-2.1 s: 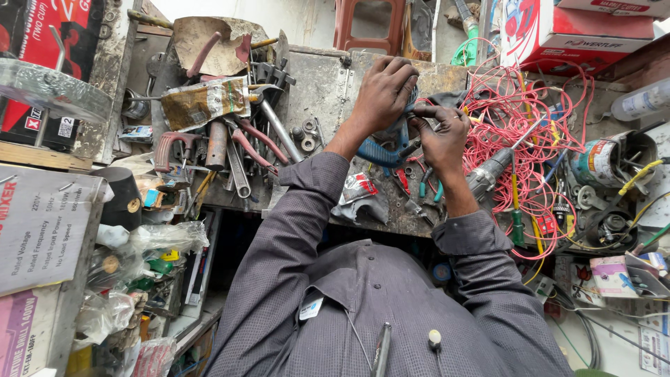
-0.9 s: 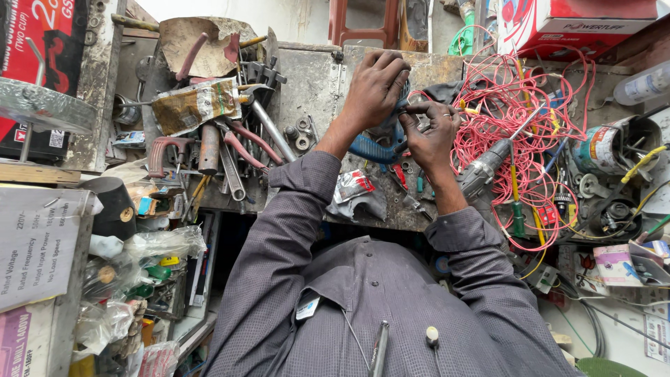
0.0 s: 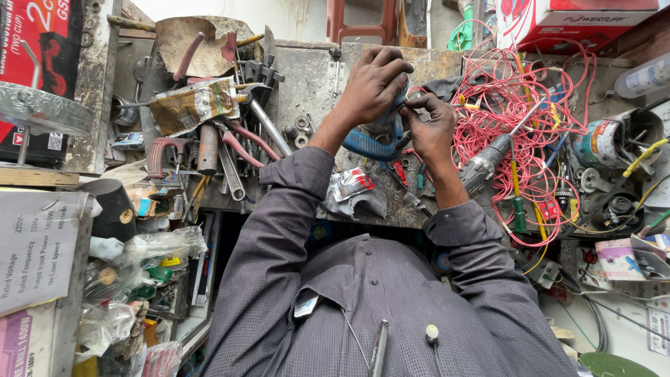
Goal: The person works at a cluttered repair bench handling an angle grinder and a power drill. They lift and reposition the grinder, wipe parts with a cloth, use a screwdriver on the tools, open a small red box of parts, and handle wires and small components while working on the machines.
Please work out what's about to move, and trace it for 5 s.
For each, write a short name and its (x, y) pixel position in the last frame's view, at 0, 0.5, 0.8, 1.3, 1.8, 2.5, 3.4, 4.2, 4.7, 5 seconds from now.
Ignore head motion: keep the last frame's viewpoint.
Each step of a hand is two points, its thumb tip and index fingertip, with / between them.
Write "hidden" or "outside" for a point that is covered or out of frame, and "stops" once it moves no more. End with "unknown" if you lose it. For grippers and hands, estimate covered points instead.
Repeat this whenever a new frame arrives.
yellow-shaft screwdriver with green handle: (516, 187) (516, 187) (516, 187) (516, 187) (516, 187) (540, 203) (436, 161) (434, 165) (440, 160) (431, 164)
left hand: (404, 77)/(407, 69) (408, 83)/(410, 72) (400, 115)/(413, 97) (397, 117)/(410, 105) stops
right hand: (403, 108)/(408, 107) (403, 109)/(411, 105) (403, 107)/(414, 107) (405, 112)/(417, 112) (497, 168)/(517, 158) (526, 223)/(536, 224) (443, 187)/(455, 173) (452, 184)/(431, 185) (453, 189)/(451, 168) (434, 186)/(435, 173)

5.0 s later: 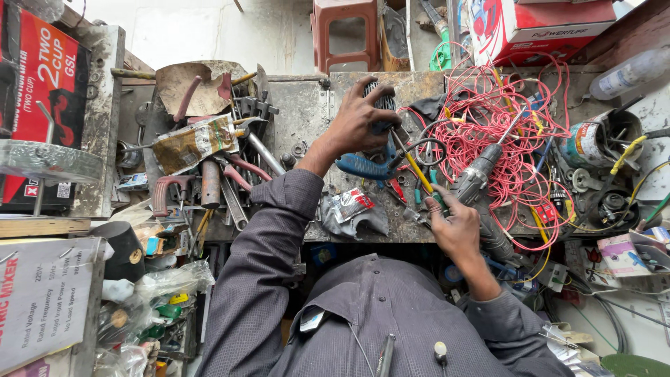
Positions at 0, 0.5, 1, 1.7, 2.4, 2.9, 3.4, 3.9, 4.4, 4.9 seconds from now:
blue corded grinder: (375, 139) (374, 138) (373, 138) (372, 135) (376, 136) (379, 137) (369, 134) (363, 129) stops
yellow-shaft screwdriver with green handle: (423, 179) (423, 175) (421, 178) (423, 180) (425, 183) (425, 181) (417, 179) (410, 177) (408, 172) (410, 179)
left hand: (384, 139)/(397, 123) (384, 136)/(395, 121) (385, 135)/(395, 120) (385, 133)/(394, 119) (389, 135)/(398, 122) (391, 136)/(402, 121) (382, 131)/(390, 117) (376, 124)/(382, 113) (374, 126)/(380, 114) (373, 131)/(381, 117)
right hand: (429, 200)/(429, 187) (430, 200)/(437, 195) (427, 198)/(431, 196) (438, 185)/(420, 199) (440, 191)/(424, 197) (438, 189)/(423, 198) (430, 181)/(411, 195) (421, 182)/(406, 192) (414, 186)/(412, 184) (410, 192)/(404, 189)

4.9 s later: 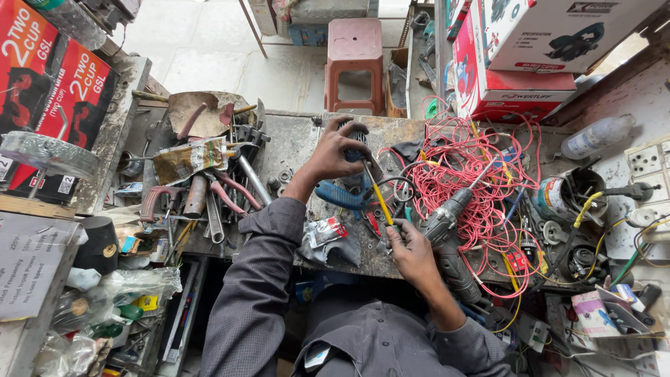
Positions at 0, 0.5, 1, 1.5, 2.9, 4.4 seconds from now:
yellow-shaft screwdriver with green handle: (386, 214) (387, 210) (390, 211) (391, 208) (387, 210) (487, 232)
left hand: (359, 168)/(367, 156) (362, 168)/(371, 156) (365, 167)/(372, 156) (364, 168)/(371, 157) (359, 165)/(369, 154) (368, 163)/(363, 131)
right hand: (389, 228)/(385, 225) (391, 228)/(391, 223) (396, 229)/(389, 228) (408, 218)/(393, 225) (398, 220)/(383, 213) (477, 249)/(488, 239)

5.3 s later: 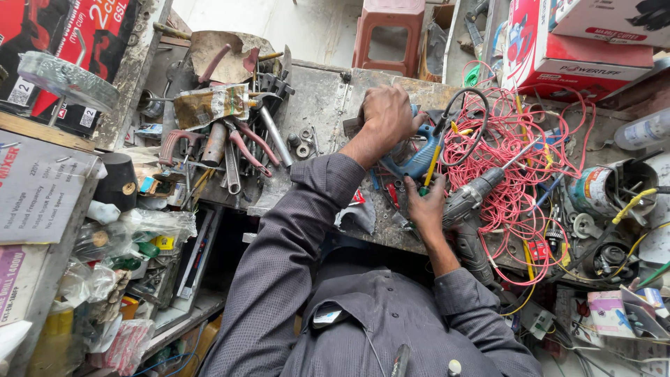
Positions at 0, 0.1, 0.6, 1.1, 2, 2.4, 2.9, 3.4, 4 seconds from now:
blue corded grinder: (404, 141) (404, 140) (399, 116) (403, 115) (390, 113) (386, 111) stops
yellow-shaft screwdriver with green handle: (431, 170) (431, 167) (445, 129) (444, 121) (419, 116) (438, 194) (409, 187) (408, 189) (420, 189)
left hand: (427, 119)/(392, 98) (425, 113)/(391, 97) (406, 98)/(400, 73) (418, 108)/(409, 85) (398, 84)/(392, 82) (400, 92)/(394, 84) (407, 94)/(401, 97) stops
right hand: (408, 178)/(426, 176) (409, 172)/(425, 171) (424, 139)/(434, 143) (424, 123)/(433, 123) (406, 127)/(414, 118) (431, 215)/(435, 191) (421, 205)/(410, 194) (424, 204)/(405, 197) (437, 200)/(417, 196)

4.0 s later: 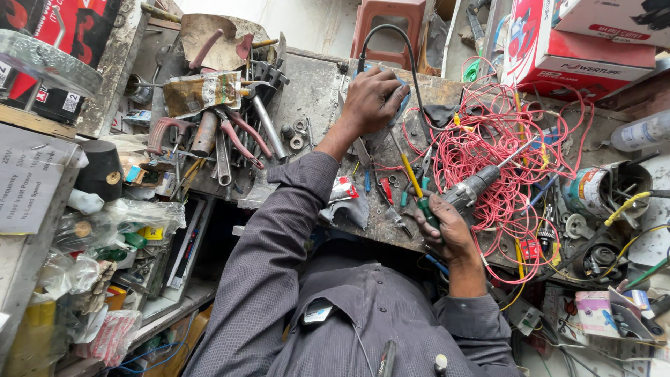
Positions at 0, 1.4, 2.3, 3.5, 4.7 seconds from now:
right hand: (432, 196)/(412, 191) (423, 204)/(402, 192) (411, 205)/(412, 188) (407, 204)/(412, 187) (413, 207)/(401, 195)

